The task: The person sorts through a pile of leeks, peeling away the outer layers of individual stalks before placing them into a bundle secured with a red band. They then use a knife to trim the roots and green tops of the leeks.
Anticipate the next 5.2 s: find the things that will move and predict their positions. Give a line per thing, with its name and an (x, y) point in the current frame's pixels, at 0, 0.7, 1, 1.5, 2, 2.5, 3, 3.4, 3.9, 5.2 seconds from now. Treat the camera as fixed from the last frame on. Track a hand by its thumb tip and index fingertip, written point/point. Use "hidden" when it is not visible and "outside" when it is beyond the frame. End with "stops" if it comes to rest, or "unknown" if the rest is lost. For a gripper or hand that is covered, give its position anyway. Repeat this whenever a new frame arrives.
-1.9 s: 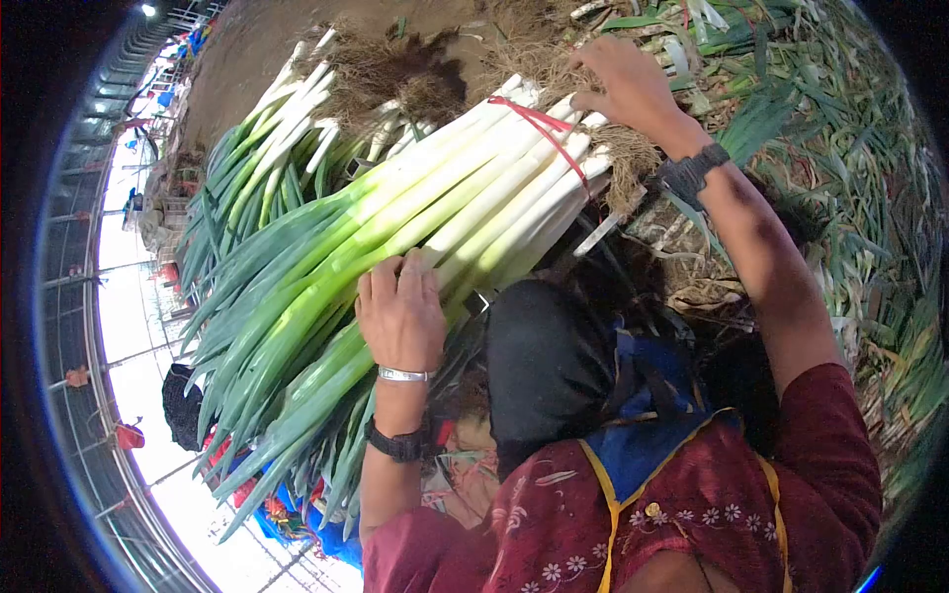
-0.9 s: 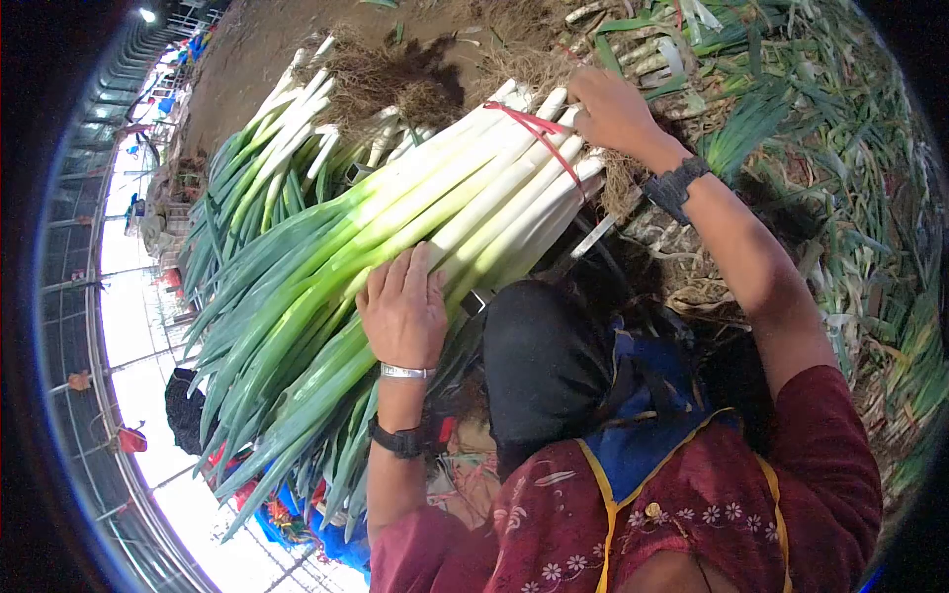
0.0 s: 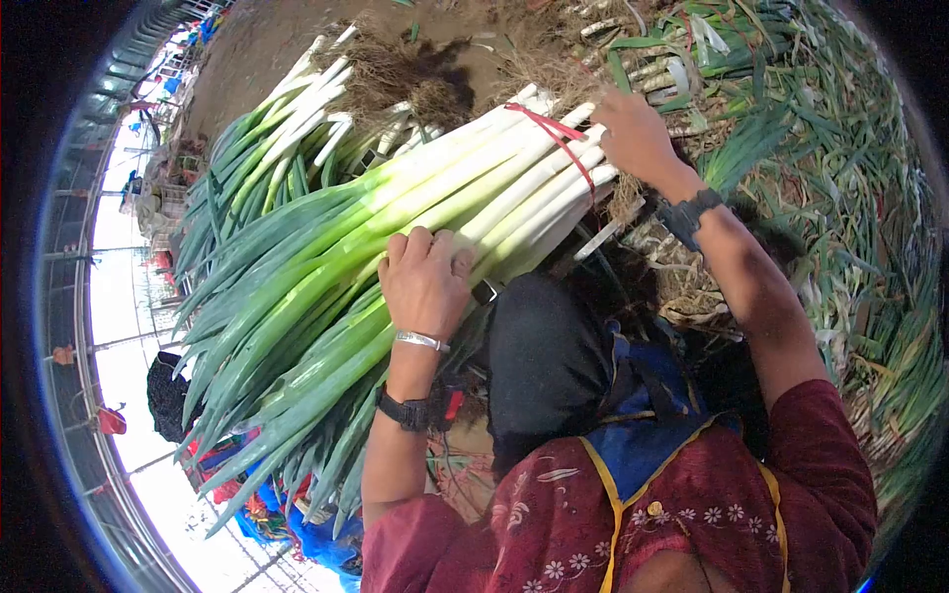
leek with a long bent leaf: hidden hidden hidden hidden hidden hidden (723, 197) (704, 208) (720, 189) (759, 169)
left hand: (465, 253)/(450, 242) (448, 241)/(427, 217) (448, 239)/(430, 216) (442, 244)/(428, 221) (448, 247)/(434, 229) (451, 250)/(442, 223) (477, 207)/(471, 175) (770, 155)/(766, 143) (742, 166)/(737, 163) (771, 174)/(766, 147)
right hand: (609, 129)/(602, 120) (607, 137)/(599, 122) (584, 139)/(581, 126) (572, 141)/(566, 126) (575, 147)/(571, 133) (578, 151)/(583, 144) (702, 206)/(697, 209) (673, 237)/(676, 240) (690, 207)/(686, 207) (733, 229)/(732, 206)

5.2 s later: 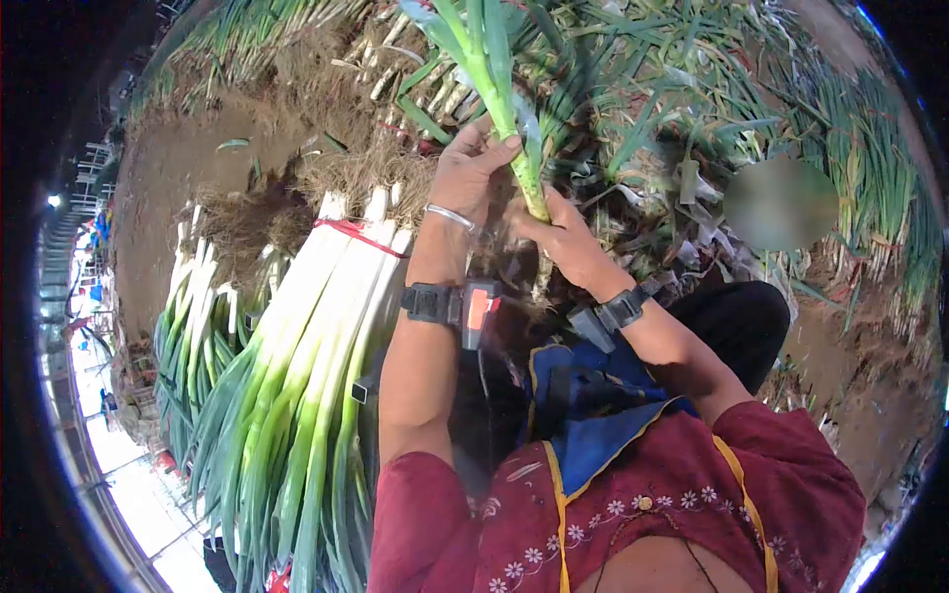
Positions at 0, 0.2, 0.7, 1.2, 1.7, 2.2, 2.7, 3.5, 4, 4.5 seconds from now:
leek with a long bent leaf: (512, 141) (506, 138) (463, 126) (416, 137) (382, 147) (396, 147) (393, 159) (409, 153) (382, 160) (400, 156)
left hand: (516, 140)/(508, 113) (515, 144)/(507, 116) (475, 121)/(463, 107) (409, 117)/(400, 115) (380, 134)/(373, 115) (394, 148)/(410, 110) (375, 124)/(388, 121) (380, 117)/(402, 110) (348, 127)/(362, 112) (363, 118)/(377, 105)
right hand: (515, 217)/(510, 193) (520, 181)/(520, 159) (504, 162)/(522, 145) (534, 167)/(544, 155) (686, 139)/(692, 127) (416, 158)/(404, 147) (436, 183)/(444, 164) (450, 189)/(445, 151) (467, 212)/(467, 194) (461, 202)/(455, 179)

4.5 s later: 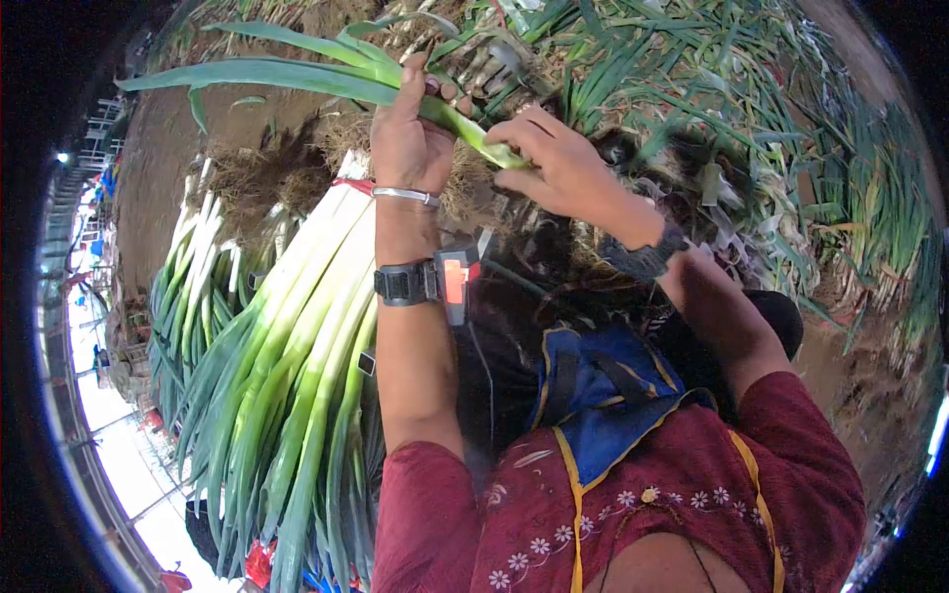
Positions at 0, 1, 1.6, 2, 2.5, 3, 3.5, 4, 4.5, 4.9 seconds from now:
leek with a long bent leaf: (445, 116) (357, 136) (419, 121) (421, 130) (418, 134) (359, 152) (365, 159) (348, 172) (368, 177) (396, 155)
left hand: (410, 70)/(425, 59) (298, 112)/(300, 88) (331, 91)/(374, 58) (324, 95)/(390, 65) (294, 140)/(388, 119) (227, 189)/(275, 130) (224, 192)/(265, 139) (205, 221)/(244, 171) (276, 139)/(307, 115) (331, 104)/(357, 81)
right hand: (505, 171)/(501, 147) (768, 139)/(774, 140) (464, 147)/(471, 129) (471, 148)/(477, 140) (513, 126)/(502, 135) (568, 174)/(550, 163) (673, 203)/(672, 196) (733, 204)/(728, 169) (560, 170)/(565, 169) (543, 144)/(547, 149)

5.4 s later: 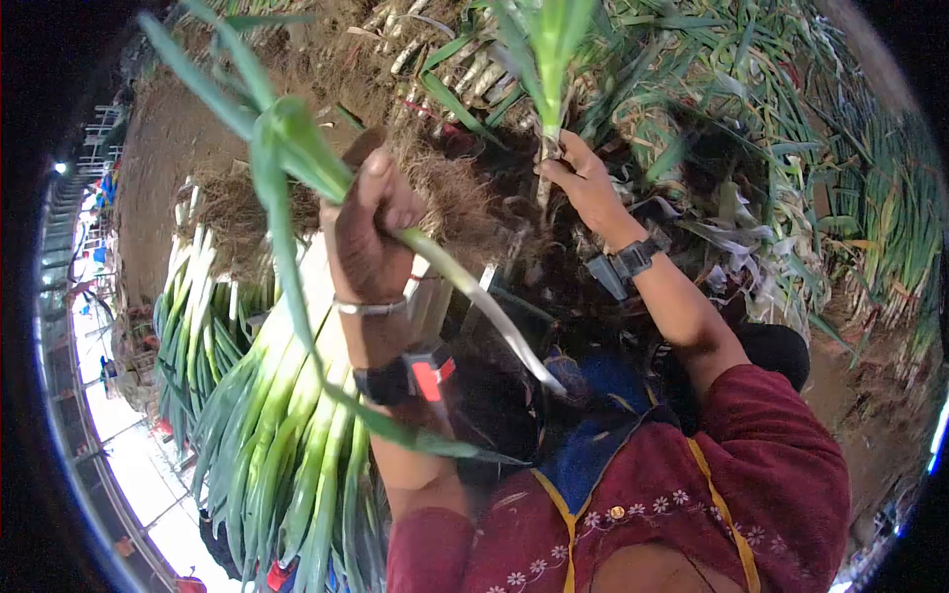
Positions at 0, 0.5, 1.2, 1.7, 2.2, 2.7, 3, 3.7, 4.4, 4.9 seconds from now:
leek with a long bent leaf: (408, 237) (405, 242) (416, 229) (368, 230) (396, 236) (419, 251) (438, 259) (401, 249) (425, 253) (408, 250)
leek with a straight stalk: (552, 130) (459, 196) (447, 195) (417, 194) (436, 214) (458, 228) (478, 235) (448, 230) (465, 239) (450, 255)
left hand: (374, 159)/(387, 141) (386, 160)/(384, 155) (398, 152)/(385, 154) (322, 167)/(317, 173) (343, 175)/(345, 153) (381, 183)/(390, 155) (408, 189)/(412, 159) (341, 186)/(341, 147) (388, 181)/(401, 141) (361, 176)/(382, 142)
right hand: (542, 164)/(542, 133) (519, 241)/(501, 196) (465, 214)/(472, 188) (576, 209)/(582, 204) (624, 139)/(614, 108) (447, 206)/(443, 176) (484, 224)/(481, 187) (695, 159)/(693, 125) (475, 239)/(479, 217) (556, 308)/(559, 289)

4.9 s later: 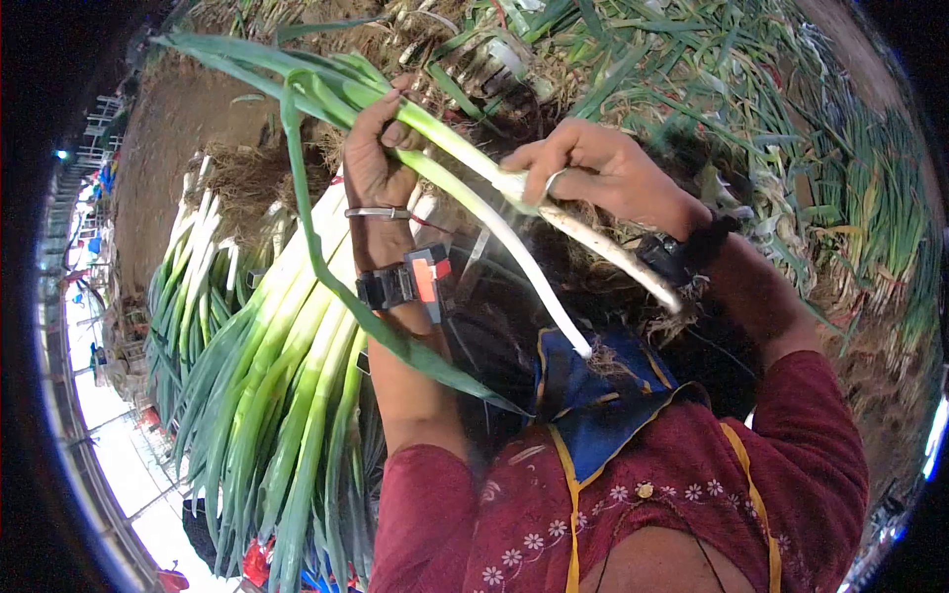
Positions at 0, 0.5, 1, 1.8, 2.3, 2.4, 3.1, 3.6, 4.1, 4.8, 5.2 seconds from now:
leek with a long bent leaf: (423, 166) (364, 172) (374, 161) (504, 190) (597, 239) (677, 258) (834, 499) hidden hidden hidden hidden
leek with a straight stalk: (463, 151) (416, 150) (416, 135) (534, 169) (609, 250) (681, 270) (830, 493) hidden hidden hidden hidden
left hand: (393, 99)/(410, 80) (312, 126)/(316, 106) (315, 114)/(312, 95) (429, 100)/(433, 67) (592, 60)/(613, 72) (739, 111)/(730, 108) (807, 226)/(796, 190) (738, 204)/(733, 186) (495, 101)/(507, 110) (470, 87)/(477, 86) (476, 70)/(481, 74)
right hand: (549, 185)/(551, 173) (656, 217)/(655, 208) (657, 150)/(653, 123) (561, 233)/(547, 168) (611, 311)/(588, 273) (673, 312)/(659, 280) (836, 482)/(845, 486) (731, 384)/(731, 380) (843, 214)/(838, 212) (562, 111)/(562, 107) (559, 72)/(556, 53)

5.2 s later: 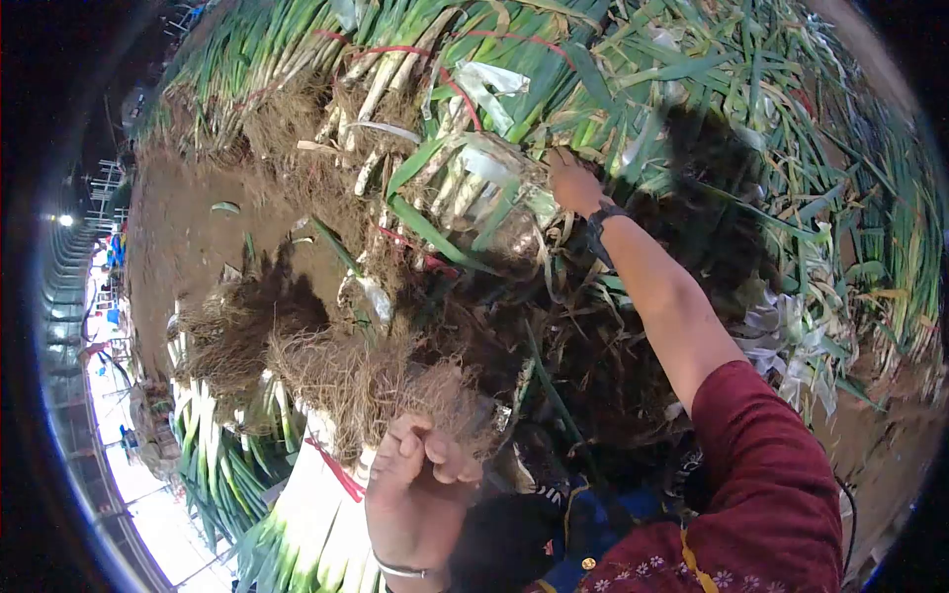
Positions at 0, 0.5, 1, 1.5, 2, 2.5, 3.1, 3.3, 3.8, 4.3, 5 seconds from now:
tied bundle of unpeeled leeks: (571, 148) (567, 146) (601, 165) (690, 295) (698, 370) (684, 348) (675, 373) (676, 417) (682, 519) (693, 394) (676, 366)
left hand: (402, 442)/(415, 422) (419, 460)/(436, 442) (444, 532)/(462, 513) (519, 569)/(537, 546) (496, 481)/(502, 466) (373, 490)/(377, 480) (296, 498)/(300, 496) (301, 498)/(304, 494) (530, 458)/(543, 435) (666, 356)/(659, 343) (633, 358)/(626, 348)
right hand: (559, 181)/(551, 150) (533, 171)/(550, 135) (585, 201)/(600, 173) (698, 352)/(703, 327) (827, 316)/(825, 303) (646, 376)/(658, 368) (641, 376)/(648, 386) (670, 382)/(683, 400) (722, 417)/(725, 441) (652, 419)/(667, 433) (627, 416)/(630, 422)

